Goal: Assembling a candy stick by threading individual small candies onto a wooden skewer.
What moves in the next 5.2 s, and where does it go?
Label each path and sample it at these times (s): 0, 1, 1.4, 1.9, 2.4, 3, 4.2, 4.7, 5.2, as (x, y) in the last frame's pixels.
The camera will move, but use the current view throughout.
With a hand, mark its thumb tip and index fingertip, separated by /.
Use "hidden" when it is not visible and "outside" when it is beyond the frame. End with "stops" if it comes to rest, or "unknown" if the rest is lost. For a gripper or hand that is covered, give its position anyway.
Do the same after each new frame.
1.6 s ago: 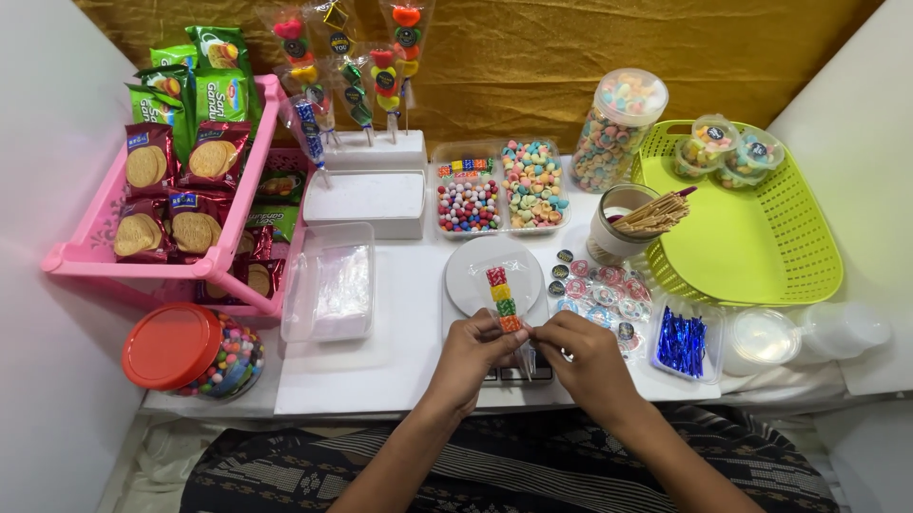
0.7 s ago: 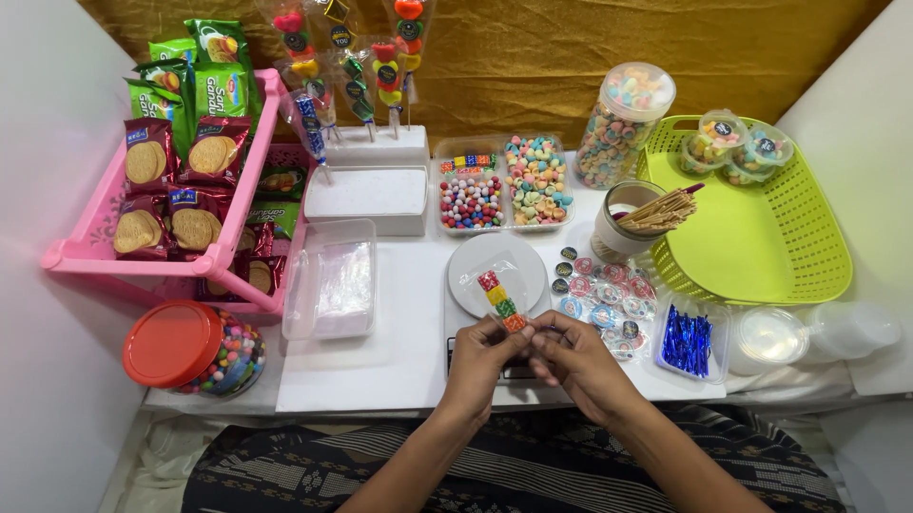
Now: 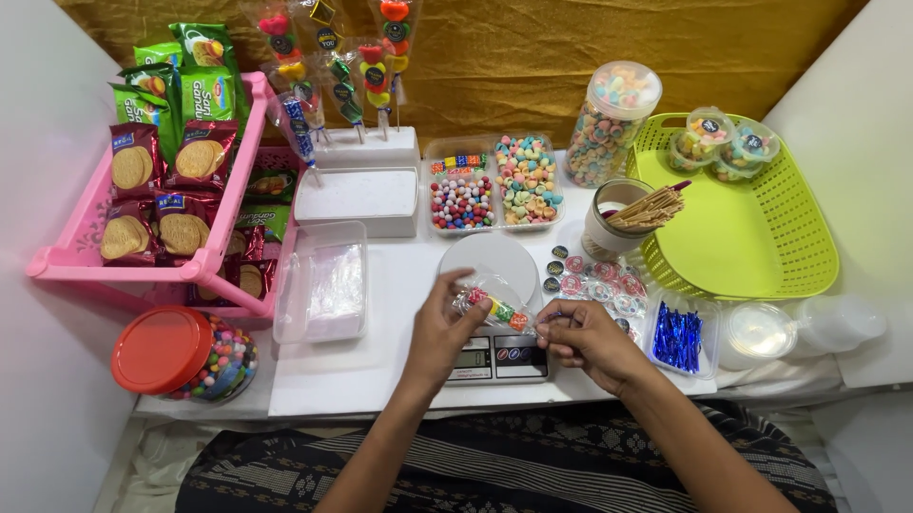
left hand: (494, 299)/(473, 271) (517, 320)/(521, 306) (515, 318)/(518, 310) (515, 317)/(515, 304) (517, 317)/(518, 309) (515, 312)/(516, 305) stops
right hand: (539, 329)/(538, 324) (530, 316)/(527, 314) (529, 303)/(522, 307) (525, 300)/(523, 296) (530, 304)/(523, 304) (528, 299)/(521, 297) (514, 293)/(517, 291) (513, 297)/(513, 295) (522, 312)/(515, 302)

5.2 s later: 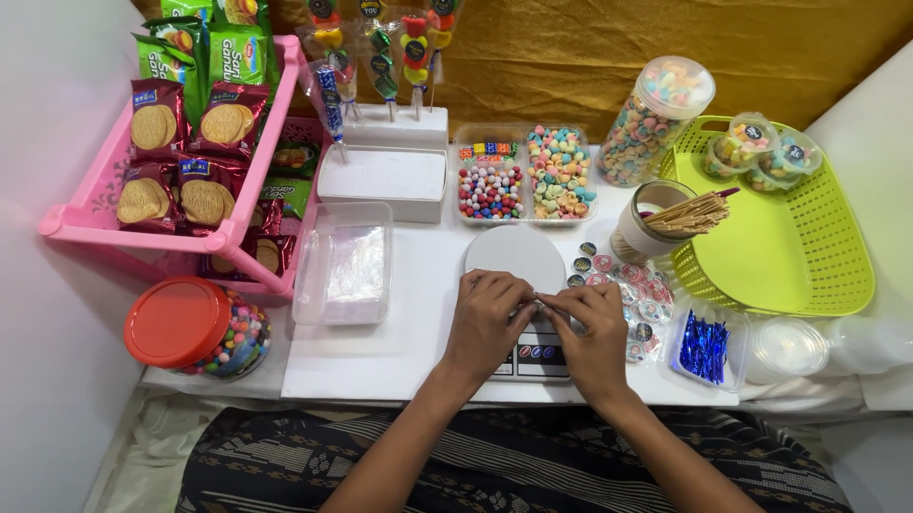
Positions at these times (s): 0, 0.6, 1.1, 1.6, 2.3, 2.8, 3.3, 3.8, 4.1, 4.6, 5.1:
right hand: (545, 309)/(539, 298) (546, 319)/(540, 312) (546, 325)/(540, 323) (550, 326)/(541, 329) (550, 328)/(541, 333) (547, 335)/(543, 325) (548, 327)/(546, 315) (547, 303)/(547, 307) (540, 303)/(546, 305) (550, 295)/(554, 297) (557, 288)/(560, 289)

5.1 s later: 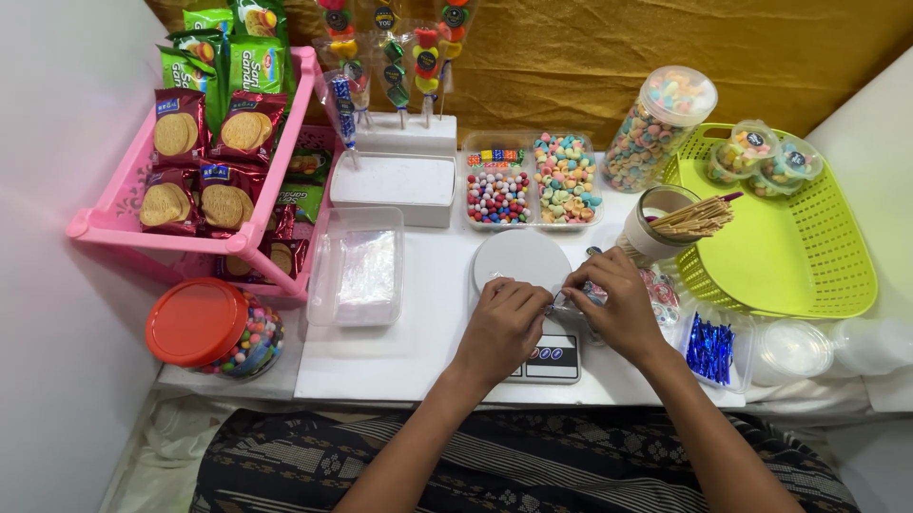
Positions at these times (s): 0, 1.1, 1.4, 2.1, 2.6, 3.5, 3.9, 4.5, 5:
candy skewer in clear wrapper: (544, 302) (534, 300) (519, 298) (523, 299) (529, 302) (534, 302) (543, 309) (554, 338) (536, 309)
blue twist tie: (552, 304) (547, 304) (548, 305) (547, 305) (547, 307) (554, 305) (558, 313) (562, 344) (548, 316)
left hand: (544, 310)/(552, 299) (541, 302)/(543, 292) (506, 302)/(528, 279) (523, 296)/(534, 300) (529, 299)/(533, 296) (537, 305)/(538, 297) (541, 308)/(545, 306) (548, 329)/(564, 331) (526, 301)/(539, 304)
right hand: (563, 290)/(566, 290) (551, 313)/(550, 312) (551, 311)/(552, 314) (549, 312)/(551, 313) (551, 313)/(551, 314) (559, 312)/(559, 314) (560, 322)/(564, 316) (570, 340)/(567, 339) (547, 330)/(548, 308)

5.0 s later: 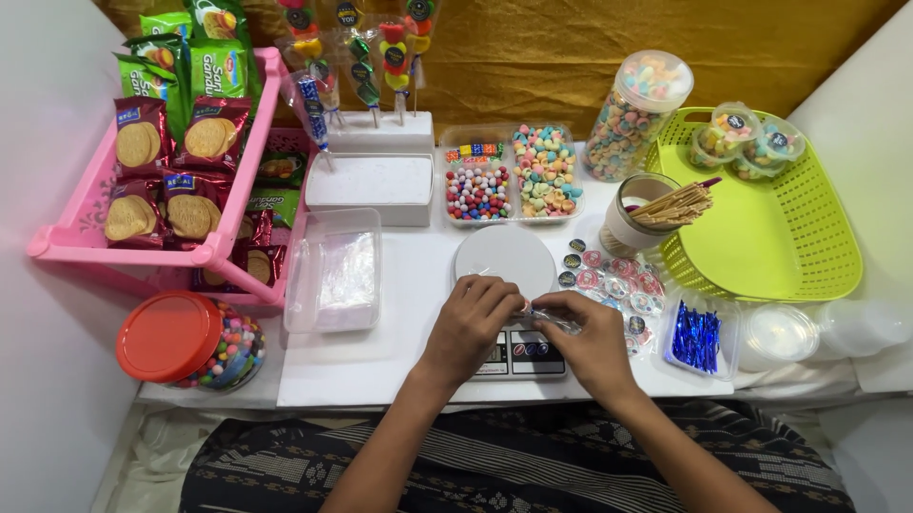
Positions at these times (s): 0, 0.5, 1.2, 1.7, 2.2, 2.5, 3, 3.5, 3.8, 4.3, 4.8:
candy skewer in clear wrapper: (519, 308) (507, 287) (505, 290) (502, 290) (510, 275) stops
left hand: (509, 299)/(521, 302) (506, 300)/(505, 295) (507, 295)/(519, 289) (508, 290)/(518, 286) (504, 294)/(511, 283) (508, 300)/(512, 297) (506, 304)/(508, 301) (506, 312)/(505, 309) (509, 300)/(506, 292) (503, 288)/(497, 260) (513, 297)/(505, 263)
right hand: (532, 328)/(532, 306) (533, 304)/(531, 295) (532, 307)/(528, 302) (527, 302)/(520, 291) (537, 290)/(523, 281) (525, 295)/(521, 297) (520, 305)/(521, 301) (522, 308)/(520, 299) (522, 310)/(519, 299) (582, 272)/(578, 261) (598, 284)/(592, 271)

